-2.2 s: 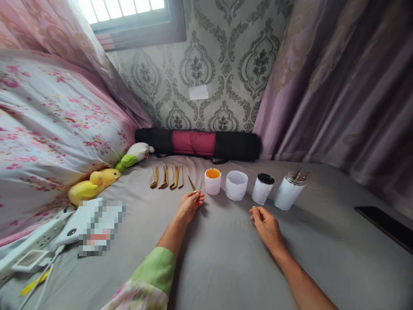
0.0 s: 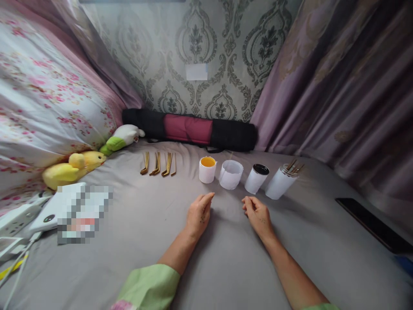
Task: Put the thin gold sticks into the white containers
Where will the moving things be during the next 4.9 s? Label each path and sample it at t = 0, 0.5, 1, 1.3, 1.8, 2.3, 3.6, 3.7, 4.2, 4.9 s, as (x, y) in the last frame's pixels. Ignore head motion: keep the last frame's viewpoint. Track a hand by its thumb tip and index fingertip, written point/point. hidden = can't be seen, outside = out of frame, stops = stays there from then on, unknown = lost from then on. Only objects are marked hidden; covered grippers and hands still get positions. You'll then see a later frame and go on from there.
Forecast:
thin gold stick with bent tip: (214, 181) (231, 186) (238, 197) (242, 199) (246, 203) stops
left hand: (212, 202)/(217, 194) (215, 206)/(221, 198) (218, 209)/(224, 203) (218, 210)/(225, 203) (216, 209)/(223, 202) (217, 208)/(223, 201) (218, 202)/(219, 202) (218, 202)/(220, 202) (221, 205)/(223, 205) (221, 207)/(222, 207)
right hand: (246, 198)/(242, 202) (245, 199)/(241, 202) (237, 205)/(234, 199) (235, 206)/(233, 199) (237, 203)/(232, 200) (238, 203)/(232, 203) (240, 202)/(235, 202) (240, 202)/(235, 202) (239, 202)/(235, 203) (243, 201)/(237, 202)

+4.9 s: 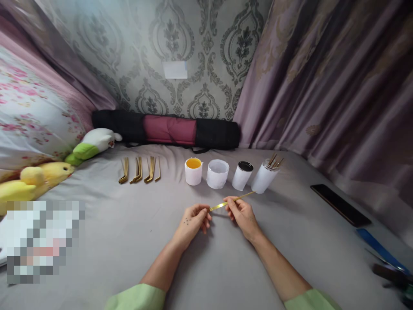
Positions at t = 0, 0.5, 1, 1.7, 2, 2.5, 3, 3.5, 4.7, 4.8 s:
thin gold stick with bent tip: (232, 201) (230, 200) (229, 200) (229, 201) (227, 203) (228, 208) (240, 205) (288, 172) (293, 151) (292, 150)
left hand: (209, 209)/(211, 208) (209, 208)/(210, 208) (208, 208)/(209, 208) (207, 208)/(208, 209) (205, 211)/(207, 211) (207, 223)/(208, 219) (203, 224)/(204, 218) (197, 221)/(199, 214) stops
right hand: (230, 200)/(225, 201) (236, 197)/(231, 197) (247, 193)/(239, 194) (253, 191)/(246, 192) (250, 192)/(244, 193) (252, 192)/(246, 194) (270, 189)/(262, 191) (333, 154)/(320, 158) (323, 126)/(312, 130) (318, 126)/(309, 131)

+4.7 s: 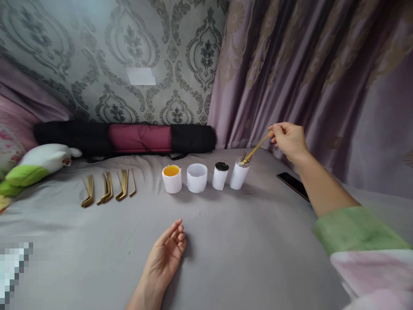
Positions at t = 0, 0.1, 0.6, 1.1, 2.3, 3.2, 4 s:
thin gold stick with bent tip: (257, 147) (256, 147) (248, 152) (246, 155) (245, 157) (245, 158) hidden
right hand: (274, 125)/(268, 129) (271, 126)/(266, 130) (256, 134)/(252, 138) (252, 140)/(248, 143) (249, 149)/(246, 150) (248, 148)/(246, 152) (258, 143)/(254, 146)

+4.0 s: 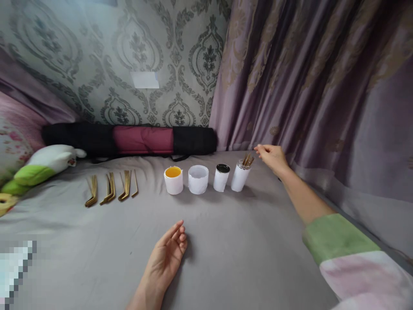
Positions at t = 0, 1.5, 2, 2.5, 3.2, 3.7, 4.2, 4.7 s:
left hand: (180, 229)/(182, 222) (178, 226)/(179, 223) (178, 225)/(178, 225) (179, 222)/(178, 222) (150, 198)/(149, 198) (138, 193)/(139, 192) (133, 190)/(135, 190) (133, 191)/(136, 190)
right hand: (259, 145)/(255, 149) (230, 176)/(225, 180) (205, 197)/(203, 201) (206, 199)/(204, 205) stops

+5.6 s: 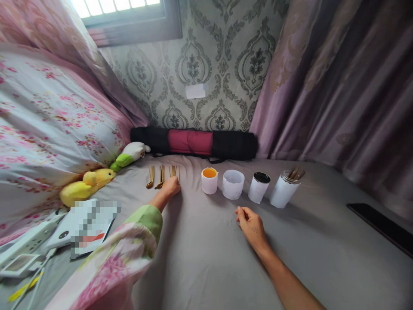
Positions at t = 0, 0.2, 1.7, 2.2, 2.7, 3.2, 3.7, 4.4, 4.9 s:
thin gold stick with bent tip: (179, 177) (179, 176) (181, 177) (182, 179) (187, 183) (189, 190) (192, 190) (207, 186) (215, 189)
left hand: (179, 186)/(180, 185) (178, 187)/(180, 185) (183, 181)/(182, 180) (187, 187)/(186, 185) (190, 195)/(192, 191) (197, 205)/(197, 201) (201, 213)/(204, 205) (207, 216)/(212, 209) (208, 220)/(214, 212)

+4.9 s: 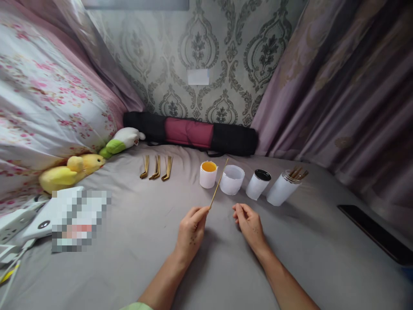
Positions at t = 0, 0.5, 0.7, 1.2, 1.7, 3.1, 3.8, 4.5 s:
thin gold stick with bent tip: (218, 185) (230, 203) (230, 203) (237, 206) (238, 207) (240, 208) stops
left hand: (208, 216)/(214, 208) (210, 223)/(218, 213) (210, 224)/(219, 213) (211, 225)/(219, 217) (211, 225)/(219, 216) (214, 218)/(219, 220) (216, 225)/(221, 222) (217, 223)/(222, 223)
right hand: (238, 205)/(233, 209) (235, 208)/(228, 208) (234, 209)/(228, 208) (231, 212)/(225, 208) (230, 212)/(224, 211) (233, 210)/(229, 212) (231, 213)/(227, 216) (242, 206)/(238, 207)

